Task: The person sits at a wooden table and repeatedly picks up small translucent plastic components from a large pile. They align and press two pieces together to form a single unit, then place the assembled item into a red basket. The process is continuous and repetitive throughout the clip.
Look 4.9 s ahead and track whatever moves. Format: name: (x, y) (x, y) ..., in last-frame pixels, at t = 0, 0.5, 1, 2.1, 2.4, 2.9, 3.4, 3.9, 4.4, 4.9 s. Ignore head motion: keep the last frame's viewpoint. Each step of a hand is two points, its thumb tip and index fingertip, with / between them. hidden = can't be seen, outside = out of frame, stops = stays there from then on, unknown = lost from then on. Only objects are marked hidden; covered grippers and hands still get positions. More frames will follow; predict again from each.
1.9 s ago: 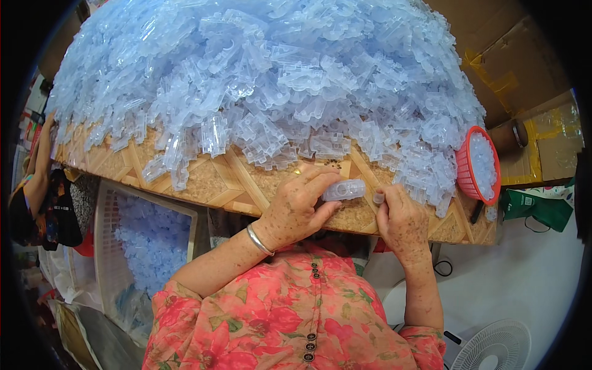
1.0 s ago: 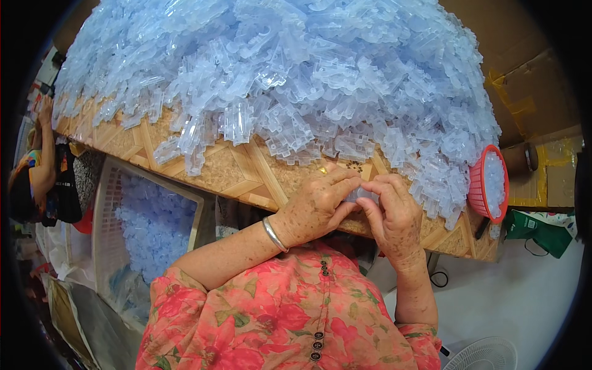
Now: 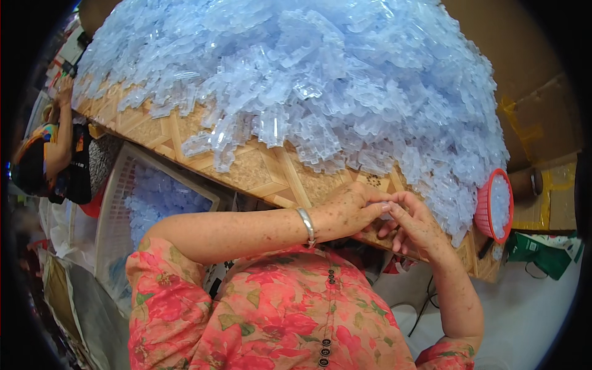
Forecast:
translucent plastic casing: (386, 212) (385, 216) (368, 222) hidden hidden hidden hidden hidden hidden hidden
translucent plastic shell half: (223, 156) (223, 156) (223, 156) (240, 175) (225, 173) (234, 173) (257, 183) (375, 193) (387, 206) (387, 197)
left hand: (387, 207)/(394, 202) (381, 209)/(395, 202) (360, 224)/(372, 210) (243, 193)/(244, 175) (236, 182)/(232, 173) (229, 193)/(228, 185) (234, 191)/(229, 181) (360, 229)/(376, 185) (374, 208)/(378, 199) (372, 198)/(373, 192)

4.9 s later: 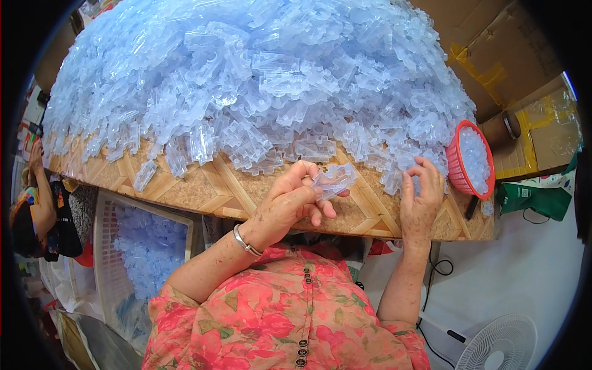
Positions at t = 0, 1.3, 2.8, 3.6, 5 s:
translucent plastic shell half: (334, 181) (337, 179) (315, 167) (336, 181) (341, 193)
translucent plastic shell half: (413, 184) (352, 193) (355, 206) (343, 185) (346, 196)
left hand: (318, 186)/(320, 180) (320, 179)/(338, 170) (299, 167)/(318, 156) (325, 188)/(335, 163) (331, 200)/(345, 173)
right hand: (403, 176)/(409, 172) (335, 216)/(356, 170) (361, 225)/(351, 183) (327, 205)/(355, 157) (324, 216)/(356, 164)

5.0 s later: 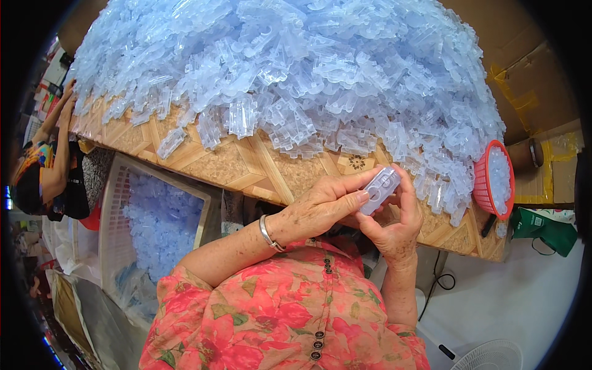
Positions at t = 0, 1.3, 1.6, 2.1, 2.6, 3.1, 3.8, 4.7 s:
translucent plastic shell half: (382, 193) (375, 191) (374, 191) (377, 194) (374, 190) (371, 197) (379, 188) (390, 190)
left hand: (369, 195)/(383, 170) (360, 201)/(375, 167) (360, 202)/(375, 167) (361, 205)/(376, 168) (361, 211)/(371, 176) (353, 203)/(368, 178) (366, 200)/(369, 176) (375, 205)/(386, 182)
right hand: (355, 210)/(395, 164) (348, 205)/(386, 167) (348, 204)/(386, 167) (350, 207)/(389, 168) (361, 207)/(392, 167) (368, 208)/(381, 184) (353, 199)/(405, 163) (360, 200)/(411, 160)

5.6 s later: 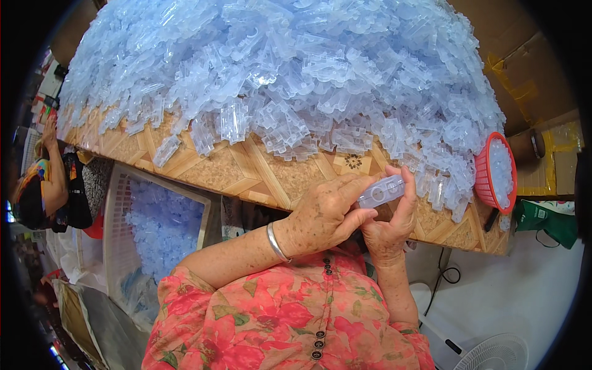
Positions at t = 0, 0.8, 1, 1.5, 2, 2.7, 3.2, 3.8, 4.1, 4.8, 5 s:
translucent plastic shell half: (381, 191) (374, 175) (373, 177) (369, 184) (368, 186) (372, 185) (369, 186) (365, 187) (370, 186) stops
translucent plastic shell half: (383, 194) (376, 178) (375, 180) (370, 187) (370, 188) (373, 188) (371, 189) (366, 189) (371, 188) stops
small translucent plastic cap: hidden hidden hidden hidden hidden (395, 192) (383, 189) hidden hidden hidden hidden
left hand: (368, 213)/(375, 177) (355, 187)/(366, 158) (356, 190)/(365, 164) (355, 192)/(365, 172) (355, 194)/(365, 173) (361, 197)/(368, 173) (362, 197)/(368, 173) (359, 197)/(367, 176) (359, 194)/(367, 176) (371, 194)/(368, 171) (375, 188)/(377, 176)
right hand: (351, 202)/(400, 167) (363, 191)/(392, 158) (363, 190)/(391, 158) (410, 184)/(421, 165) (500, 166)/(506, 163) (399, 199)/(401, 186) (384, 196)/(386, 181) (371, 194)/(372, 180) (373, 192)/(376, 178) (386, 187)/(393, 172) (379, 186)/(380, 183)

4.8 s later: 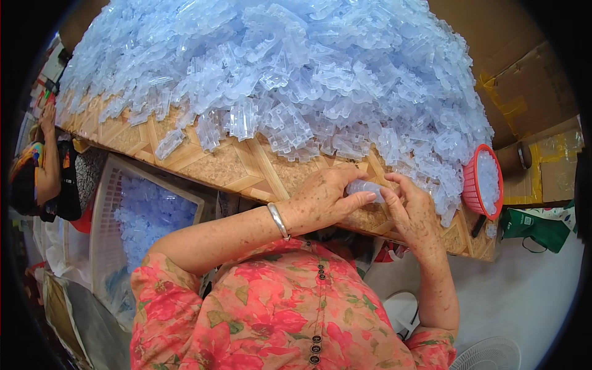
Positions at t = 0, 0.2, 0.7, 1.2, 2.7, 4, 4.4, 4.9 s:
translucent plastic shell half: (364, 190) (367, 189) (372, 201) (368, 194) hidden hidden hidden hidden
translucent plastic shell half: (366, 192) (369, 192) (373, 203) (370, 196) hidden hidden hidden hidden
translucent plastic shell half: (169, 143) (169, 143) (169, 143) (169, 143) (253, 179) (363, 184) (362, 180) (357, 179)
translucent plastic shell half: hidden hidden hidden hidden hidden (416, 192) (409, 197) (396, 202)
left hand: (368, 196)/(366, 176) (372, 192)/(373, 181) (370, 192)/(378, 188) (365, 193)/(379, 177) (257, 196)/(260, 159) (363, 186)/(361, 174) (350, 163)/(361, 169) (347, 169)/(356, 163)
right hand: (382, 191)/(388, 179) (375, 190)/(375, 188) (372, 189)/(371, 195) (376, 185)/(373, 188) (374, 200)/(367, 192) (408, 203)/(417, 197) (408, 208)/(413, 206) (414, 187)/(401, 191)

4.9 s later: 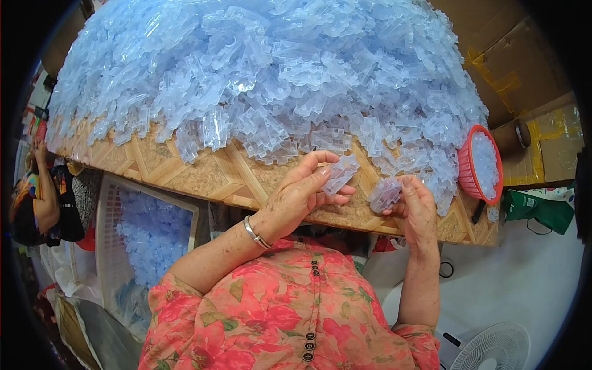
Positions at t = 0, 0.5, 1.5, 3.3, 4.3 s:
translucent plastic shell half: (339, 175) (330, 166) (355, 183) (363, 189) (357, 186)
translucent plastic shell half: (386, 194) (362, 194) (365, 189) (367, 192) (361, 189)
left hand: (327, 167)/(338, 158) (318, 163)/(330, 147) (341, 185)/(357, 158) (344, 201)/(361, 173) (349, 207)/(363, 168)
right hand: (403, 177)/(390, 183) (371, 188)/(387, 178) (344, 208)/(381, 164) (336, 205)/(388, 163) (334, 202)/(377, 165)

